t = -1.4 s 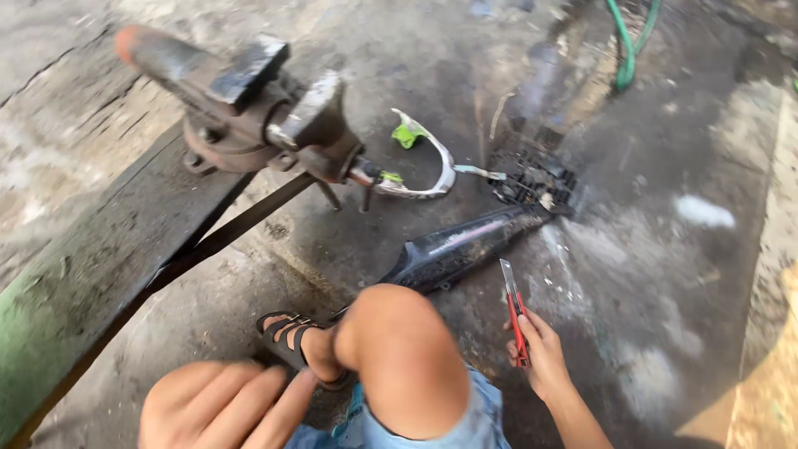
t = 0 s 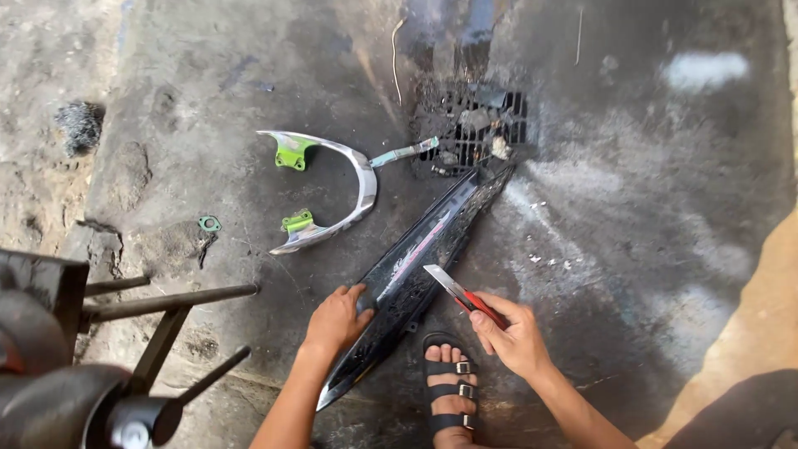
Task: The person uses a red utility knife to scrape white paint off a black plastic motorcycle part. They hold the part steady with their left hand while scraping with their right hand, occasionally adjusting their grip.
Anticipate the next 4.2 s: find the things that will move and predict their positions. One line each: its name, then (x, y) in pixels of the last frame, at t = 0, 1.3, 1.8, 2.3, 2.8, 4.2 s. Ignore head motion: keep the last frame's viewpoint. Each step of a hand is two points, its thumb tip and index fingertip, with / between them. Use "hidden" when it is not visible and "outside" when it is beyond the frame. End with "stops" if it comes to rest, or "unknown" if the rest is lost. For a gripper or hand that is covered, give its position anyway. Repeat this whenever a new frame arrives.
red utility knife: (466, 298) (437, 314) (433, 307) (422, 312) (420, 309) (421, 298)
left hand: (368, 315)/(360, 288) (407, 318)/(372, 280) (418, 324)/(376, 270) (421, 319)/(382, 257) (420, 319)/(379, 259) (422, 306)/(376, 262)
right hand: (475, 318)/(465, 301) (447, 336)/(441, 308) (434, 324)/(432, 304) (424, 326)/(423, 311) (425, 320)/(423, 307) (428, 311)/(426, 302)

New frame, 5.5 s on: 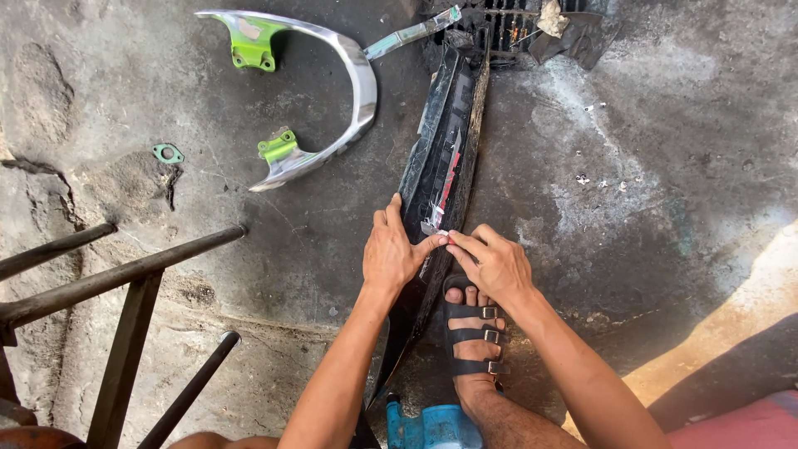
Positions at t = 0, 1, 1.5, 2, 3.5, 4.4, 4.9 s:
left hand: (447, 241)/(396, 198) (446, 243)/(399, 198) (448, 259)/(400, 198) stops

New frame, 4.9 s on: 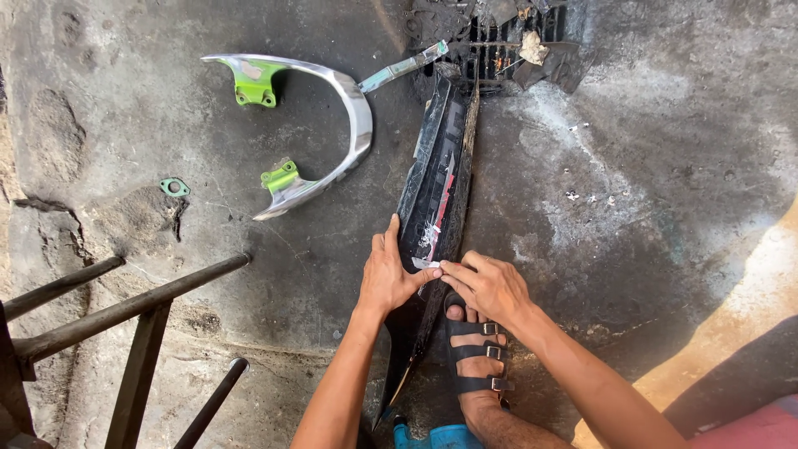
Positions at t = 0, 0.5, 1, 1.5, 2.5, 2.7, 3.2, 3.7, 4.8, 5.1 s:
red utility knife: (436, 266) (441, 258) (445, 256) (445, 252) (445, 259) (446, 257) (447, 254) (447, 253) (437, 261) (436, 262)

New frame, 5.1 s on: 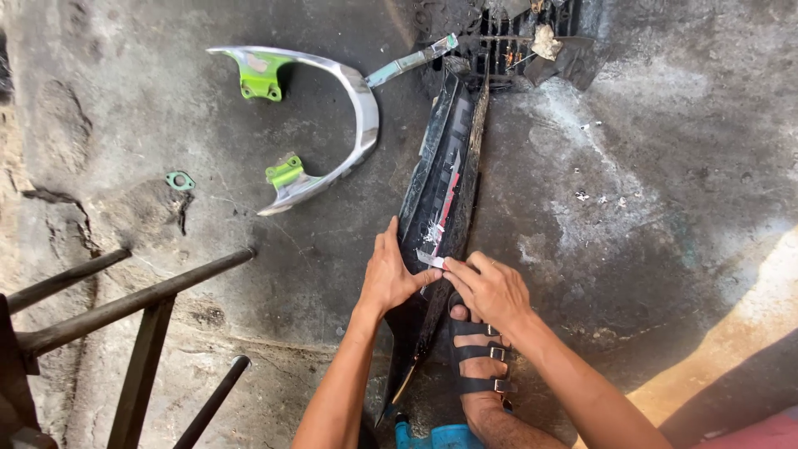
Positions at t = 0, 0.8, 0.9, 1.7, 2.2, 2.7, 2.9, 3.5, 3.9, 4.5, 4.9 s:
red utility knife: (440, 263) (440, 262) (440, 256) (442, 266) (442, 269) (448, 260) (452, 254) (493, 265) (445, 289) (443, 290) (442, 278)
left hand: (440, 275)/(391, 219) (439, 279)/(390, 220) (438, 280)/(390, 220) (436, 283)/(390, 220) (436, 282)/(391, 219) (436, 283)/(390, 220) (436, 283)/(390, 220) (417, 249)/(394, 219) (426, 311)/(390, 226) (432, 314)/(389, 225) (436, 299)/(390, 226)
right hand: (449, 274)/(446, 263) (447, 273)/(445, 263) (446, 270)/(445, 259) (449, 276)/(447, 263) (450, 273)/(449, 262) (452, 274)/(451, 263) (455, 269)/(456, 258) (491, 275)/(496, 263) (449, 300)/(446, 283) (447, 303)/(445, 289) (446, 292)/(445, 280)

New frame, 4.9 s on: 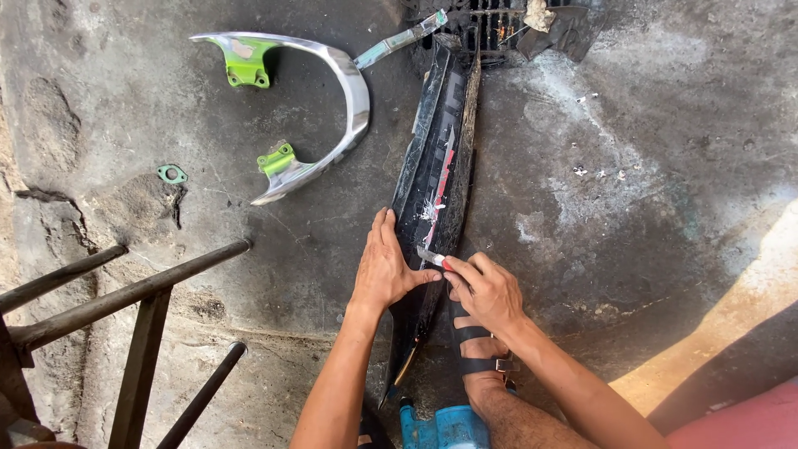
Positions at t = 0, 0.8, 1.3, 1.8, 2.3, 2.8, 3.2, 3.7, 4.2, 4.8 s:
left hand: (439, 284)/(389, 211) (439, 273)/(395, 204) (441, 266)/(394, 207) (440, 270)/(395, 208) (442, 272)/(396, 209) (443, 267)/(395, 210) (444, 265)/(394, 210) (446, 275)/(395, 211) (449, 271)/(396, 215) (445, 283)/(394, 211)

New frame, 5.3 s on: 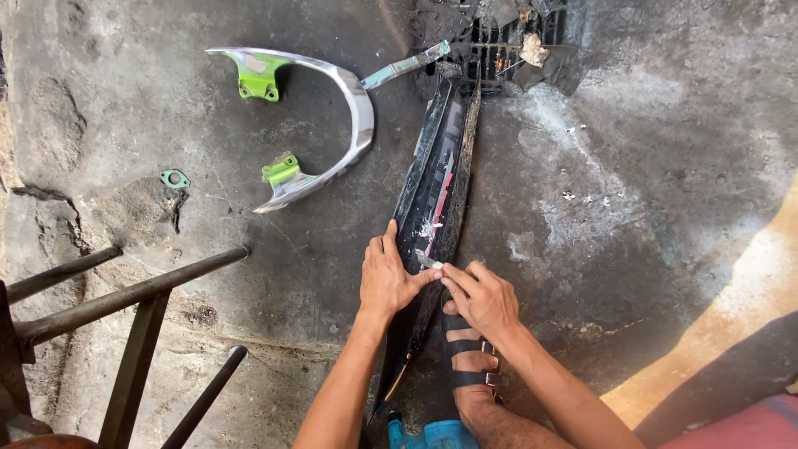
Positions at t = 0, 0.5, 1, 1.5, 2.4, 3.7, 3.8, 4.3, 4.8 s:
left hand: (440, 279)/(391, 223) (444, 285)/(393, 221) (445, 278)/(393, 220) (445, 284)/(393, 220) (447, 285)/(393, 219) (446, 282)/(393, 219) (446, 275)/(393, 221) (448, 261)/(392, 220) (430, 285)/(391, 220)
right hand: (448, 285)/(444, 274) (451, 289)/(446, 279) (452, 283)/(448, 272) (453, 286)/(448, 276) (453, 288)/(447, 277) (452, 285)/(447, 276) (453, 278)/(449, 268) (453, 267)/(450, 256) (454, 274)/(452, 261)

